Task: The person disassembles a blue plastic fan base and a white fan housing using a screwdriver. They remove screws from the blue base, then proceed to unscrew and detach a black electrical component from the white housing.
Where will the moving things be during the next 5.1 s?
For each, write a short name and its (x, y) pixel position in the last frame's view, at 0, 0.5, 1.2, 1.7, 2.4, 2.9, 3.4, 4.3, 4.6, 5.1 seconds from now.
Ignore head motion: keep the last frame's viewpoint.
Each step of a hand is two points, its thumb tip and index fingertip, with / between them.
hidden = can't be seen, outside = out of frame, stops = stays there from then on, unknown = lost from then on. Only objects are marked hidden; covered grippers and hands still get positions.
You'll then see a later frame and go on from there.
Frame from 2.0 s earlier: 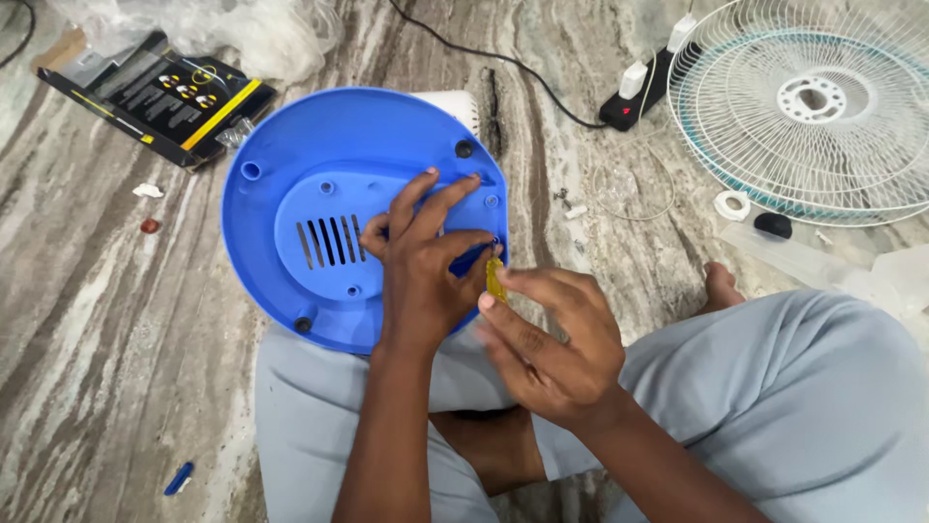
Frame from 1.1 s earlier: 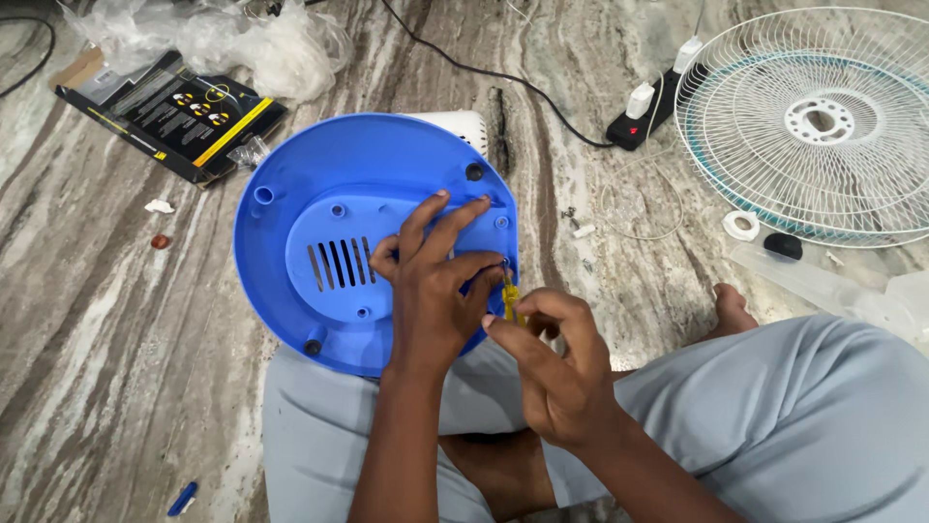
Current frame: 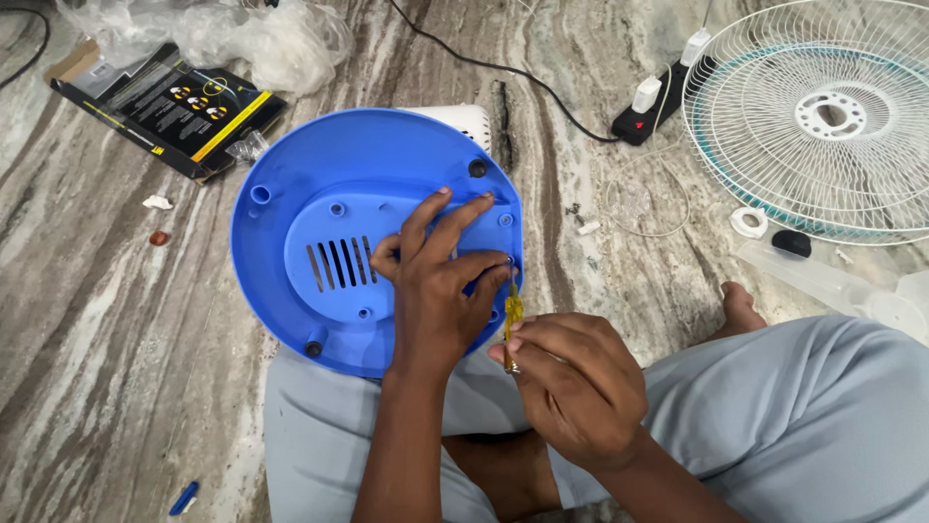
yellow-handled screwdriver: (512, 312) (517, 310) (516, 312) (527, 310) (513, 304) (516, 312) (512, 300) (510, 303) (511, 314) (511, 293)
right hand: (502, 342)/(515, 345) (499, 338)/(526, 334) (495, 340)/(527, 336) (504, 333)/(551, 331) (514, 351)/(500, 329) (519, 353)/(498, 331) (520, 352)/(501, 339) (516, 344)/(490, 328) (526, 352)/(490, 326) (530, 344)/(497, 323)

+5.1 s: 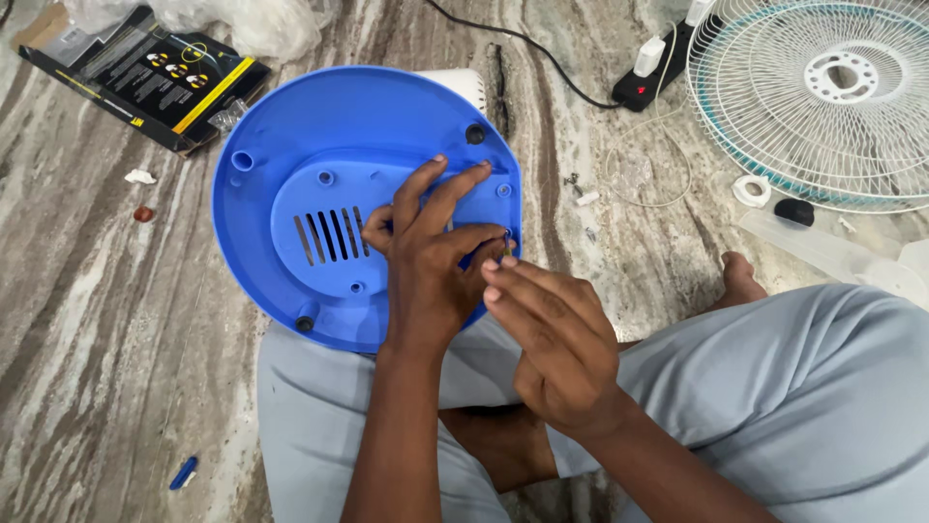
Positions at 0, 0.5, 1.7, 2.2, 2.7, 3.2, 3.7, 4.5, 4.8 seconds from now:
yellow-handled screwdriver: (508, 259) (571, 246) (551, 255) (539, 255) (575, 218) (570, 230) (553, 251) (527, 251) (540, 256)
right hand: (528, 312)/(494, 289) (609, 261)/(627, 239) (560, 272)/(594, 255) (536, 266)/(565, 252) (606, 200)/(622, 186) (599, 227)/(621, 209) (558, 255)/(584, 243) (565, 276)/(545, 256) (559, 264)/(571, 235)

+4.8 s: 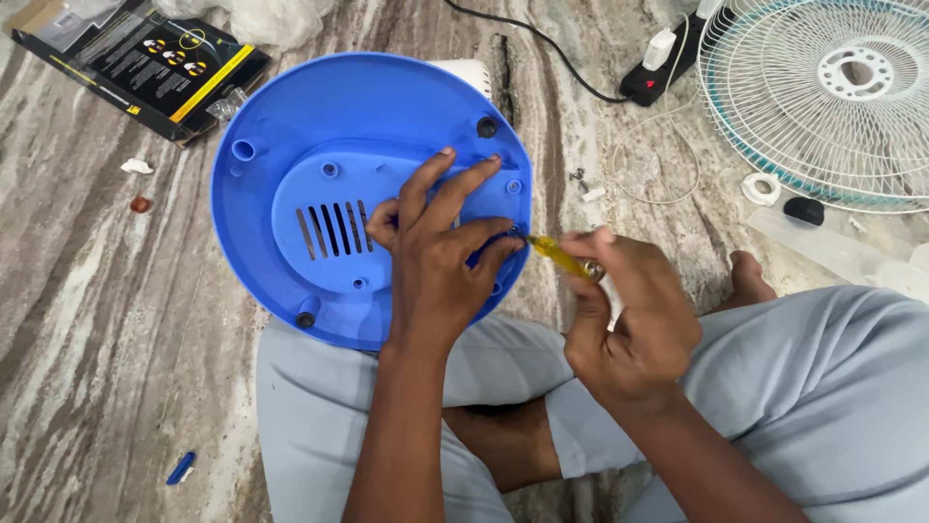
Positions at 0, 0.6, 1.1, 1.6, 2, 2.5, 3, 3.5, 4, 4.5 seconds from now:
yellow-handled screwdriver: (555, 253) (538, 257) (532, 274) (528, 274) (527, 265) (564, 265) (572, 257) (567, 254) (575, 231) (579, 235)
right hand: (573, 261)/(588, 231) (554, 286)/(544, 272) (524, 301)/(518, 292) (534, 317)/(515, 295) (552, 301)/(535, 283) (590, 277)/(605, 264) (577, 266)/(606, 239) (573, 262)/(595, 241) (594, 230)/(608, 216) (597, 236)/(613, 218)

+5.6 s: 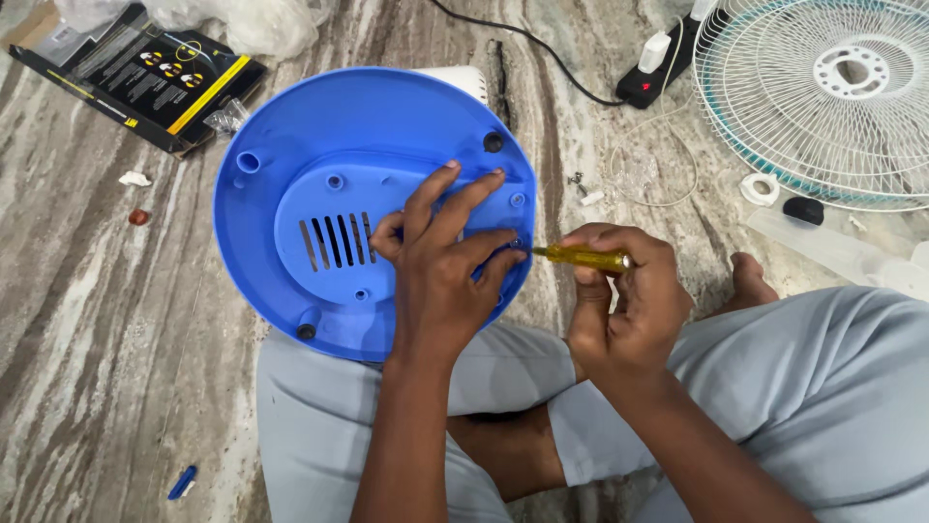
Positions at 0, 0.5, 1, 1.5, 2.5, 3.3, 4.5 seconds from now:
blue plastic fan base: (374, 215) (374, 218) (375, 217) (375, 216) (375, 215) (391, 283) (655, 170)
yellow-handled screwdriver: (573, 256) (569, 261) (570, 259) (571, 256) (544, 249) (568, 256) (848, 129)
white fan housing with motor: (464, 80) (464, 80) (464, 80) (464, 80) (464, 80) (464, 80) (385, 209)
left hand: (521, 260)/(511, 244) (522, 260)/(513, 247) (522, 258)/(510, 245) (519, 261)/(510, 247) (306, 204)/(245, 190) (278, 258)/(301, 243) (324, 260)/(302, 229)
right hand: (584, 258)/(602, 241) (583, 261)/(595, 248) (585, 261)/(594, 249) (582, 256)/(596, 239) (518, 252)/(523, 269) (531, 262)/(529, 260) (783, 153)/(789, 150)

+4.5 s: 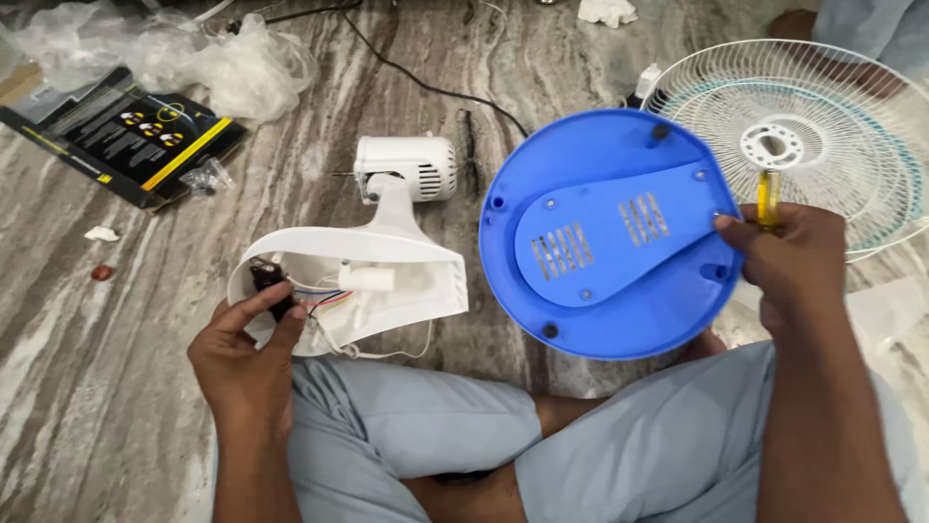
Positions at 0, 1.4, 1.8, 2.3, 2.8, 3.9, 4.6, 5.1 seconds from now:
blue plastic fan base: (611, 235) (595, 199) (629, 171) (616, 180) (594, 183) (565, 188) stops
yellow-handled screwdriver: (768, 203) (611, 227) (688, 203) (699, 214) (667, 213) (660, 212) (552, 337) (598, 258)
white fan housing with motor: (370, 269) (368, 265) (371, 263) (376, 264) (396, 233) (408, 227) stops
left hand: (309, 315)/(290, 286) (311, 314)/(292, 287) (311, 311)/(291, 286) (314, 309)/(296, 288) (333, 284)/(320, 264) (341, 275)/(331, 260) stops
right hand: (718, 222)/(724, 219) (578, 240)/(604, 218) (670, 187)/(678, 184) (675, 207)/(676, 213) (645, 210)/(643, 212) (628, 217)/(640, 222) (583, 376)/(587, 361) (596, 276)/(612, 264)

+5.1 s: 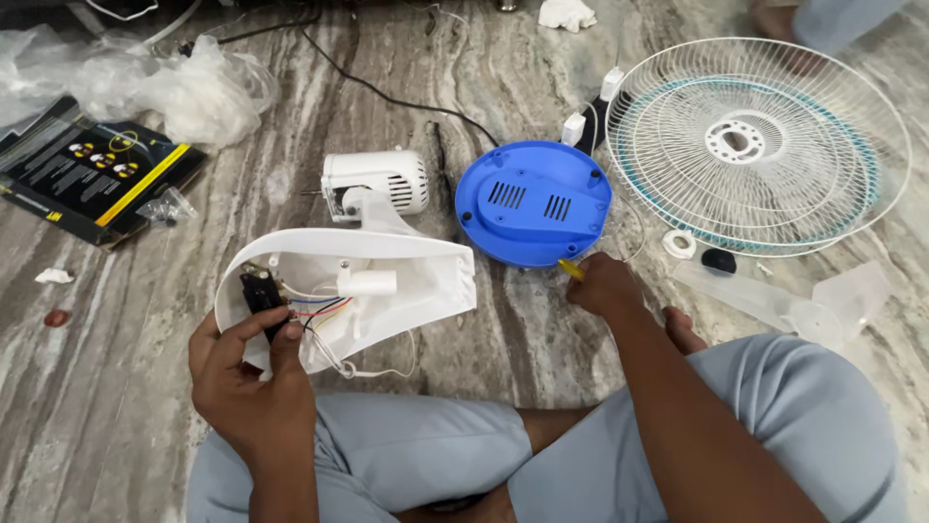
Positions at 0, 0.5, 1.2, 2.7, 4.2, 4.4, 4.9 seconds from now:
blue plastic fan base: (533, 203) (533, 203) (533, 203) (738, 268) outside outside outside
yellow-handled screwdriver: (572, 270) (566, 272) (605, 244) outside outside outside outside
white fan housing with motor: (356, 273) (356, 270) (362, 266) (403, 275) hidden (525, 244) (576, 280)
left hand: (297, 325)/(281, 312) (299, 321)/(282, 309) (295, 325)/(271, 319) (372, 324)/(349, 322) (720, 301)/(720, 289) (707, 295)/(707, 284) (592, 334)/(586, 330)
right hand: (571, 288)/(587, 274) (562, 304)/(576, 290) (592, 249)/(580, 245) (891, 300)/(880, 318) outside outside outside

